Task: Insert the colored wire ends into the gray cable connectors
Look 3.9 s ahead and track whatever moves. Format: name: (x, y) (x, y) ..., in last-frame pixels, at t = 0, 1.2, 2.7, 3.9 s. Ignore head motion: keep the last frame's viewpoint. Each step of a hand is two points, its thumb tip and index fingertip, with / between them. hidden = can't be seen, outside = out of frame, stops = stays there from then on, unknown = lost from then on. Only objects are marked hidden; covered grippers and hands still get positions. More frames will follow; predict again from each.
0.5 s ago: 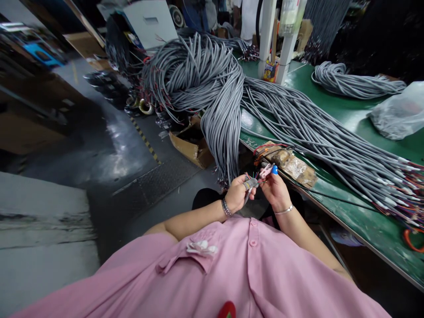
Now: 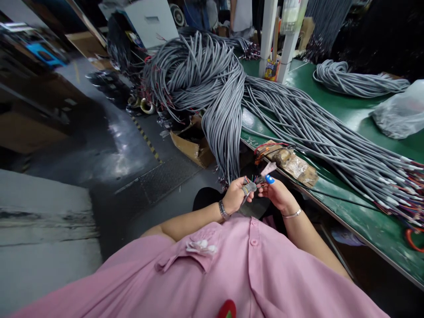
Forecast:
right hand: (267, 177)/(261, 181) (258, 184)/(259, 187) (278, 165)/(266, 171) (277, 166)/(268, 170)

